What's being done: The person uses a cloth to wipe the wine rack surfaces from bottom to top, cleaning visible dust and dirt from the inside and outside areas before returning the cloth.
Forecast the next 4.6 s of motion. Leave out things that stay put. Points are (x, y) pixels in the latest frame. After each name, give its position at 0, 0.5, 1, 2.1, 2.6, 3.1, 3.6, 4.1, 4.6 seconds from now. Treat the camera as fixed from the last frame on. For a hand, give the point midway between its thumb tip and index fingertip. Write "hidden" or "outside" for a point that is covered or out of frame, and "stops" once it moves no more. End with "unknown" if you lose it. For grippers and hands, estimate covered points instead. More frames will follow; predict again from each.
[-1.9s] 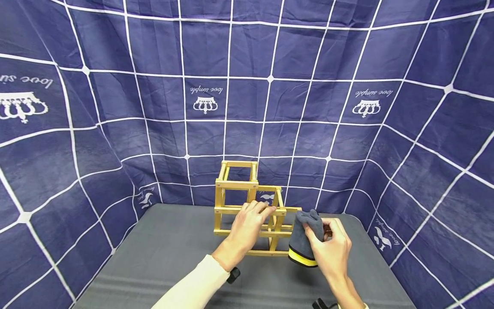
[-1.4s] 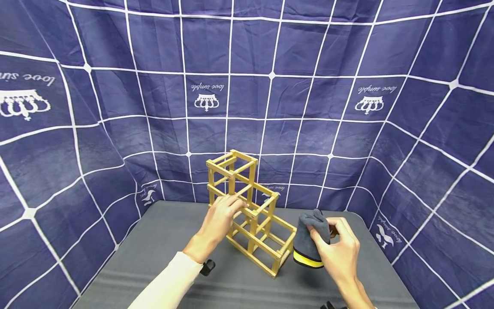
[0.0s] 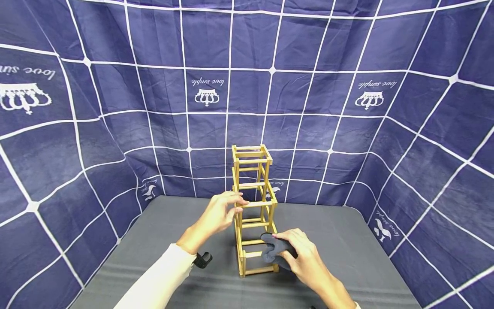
gray and yellow cloth: (278, 251) (264, 254) (281, 253) (272, 251) (262, 263) (271, 261) (265, 265) (297, 266) (283, 263)
left hand: (241, 209) (241, 208) (241, 209) (246, 200) stops
right hand: (273, 247) (245, 260) (262, 257) (259, 263) (248, 267) (260, 264) (254, 265) (293, 256) (275, 253)

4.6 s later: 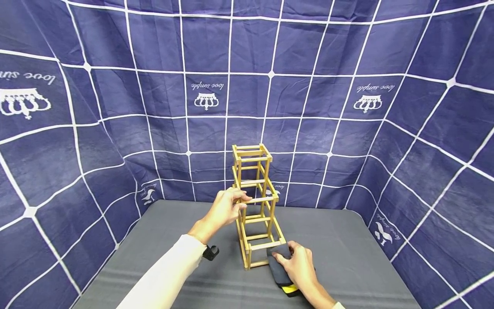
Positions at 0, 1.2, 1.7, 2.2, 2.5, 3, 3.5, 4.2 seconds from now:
gray and yellow cloth: (283, 268) (285, 246) (283, 238) (276, 239) (255, 233) (255, 244) (255, 232) (252, 231)
right hand: (275, 257) (275, 236) (273, 228) (265, 230) (245, 224) (240, 240) (249, 220) (246, 224)

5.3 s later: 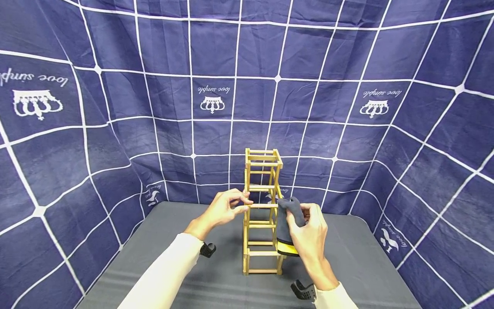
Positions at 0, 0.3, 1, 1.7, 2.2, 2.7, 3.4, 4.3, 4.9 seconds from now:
gray and yellow cloth: (288, 225) (281, 228) (281, 232) (293, 216) (274, 208) (267, 208) (281, 199) stops
left hand: (247, 208) (245, 209) (247, 209) (246, 229) (247, 259) stops
right hand: (290, 212) (282, 218) (280, 221) (294, 210) (269, 208) (257, 207) (277, 190) (273, 192) (270, 199)

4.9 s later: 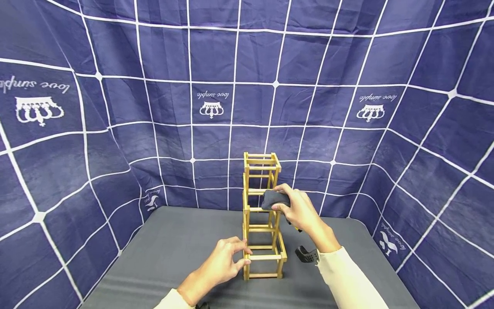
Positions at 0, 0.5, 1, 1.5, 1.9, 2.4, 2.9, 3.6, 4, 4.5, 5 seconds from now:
gray and yellow cloth: (277, 203) (251, 200) (248, 198) (249, 198) (252, 177) (253, 185) (256, 170) (262, 172) (268, 175) (276, 181) (277, 192)
right hand: (269, 202) (240, 198) (239, 196) (242, 194) (247, 177) (246, 184) (252, 169) (258, 169) (263, 172) (273, 183) (273, 190)

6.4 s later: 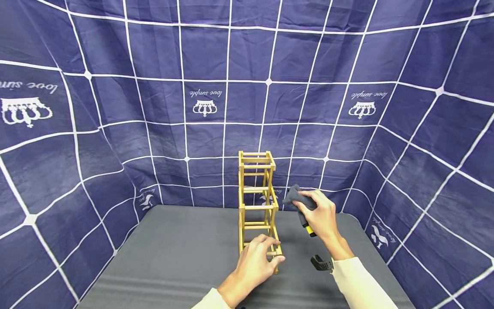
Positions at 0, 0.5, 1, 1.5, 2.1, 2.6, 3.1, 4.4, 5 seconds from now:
wooden stepped wine rack: (258, 211) (257, 211) (258, 210) (266, 211) (276, 214) stops
gray and yellow cloth: (301, 206) (302, 215) (301, 224) (292, 231) (269, 254) (241, 266) (238, 267) (251, 266) (234, 259)
left hand: (280, 256) (276, 257) (254, 259) (235, 255) (224, 243) stops
right hand: (295, 199) (298, 209) (295, 218) (284, 229) (261, 258) (230, 269) (229, 268) (240, 265) (227, 255)

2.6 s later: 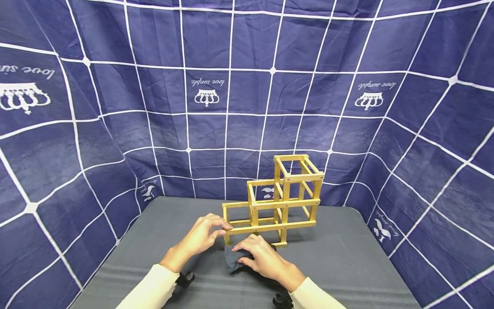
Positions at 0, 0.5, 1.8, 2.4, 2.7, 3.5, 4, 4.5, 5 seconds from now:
gray and yellow cloth: (242, 258) (239, 259) (253, 259) (235, 251) (233, 256) (249, 255) (262, 243) (262, 248) (269, 247)
right hand: (232, 261) (231, 260) (242, 257) (229, 247) (225, 253) (243, 251) (258, 244) (258, 248) (267, 246)

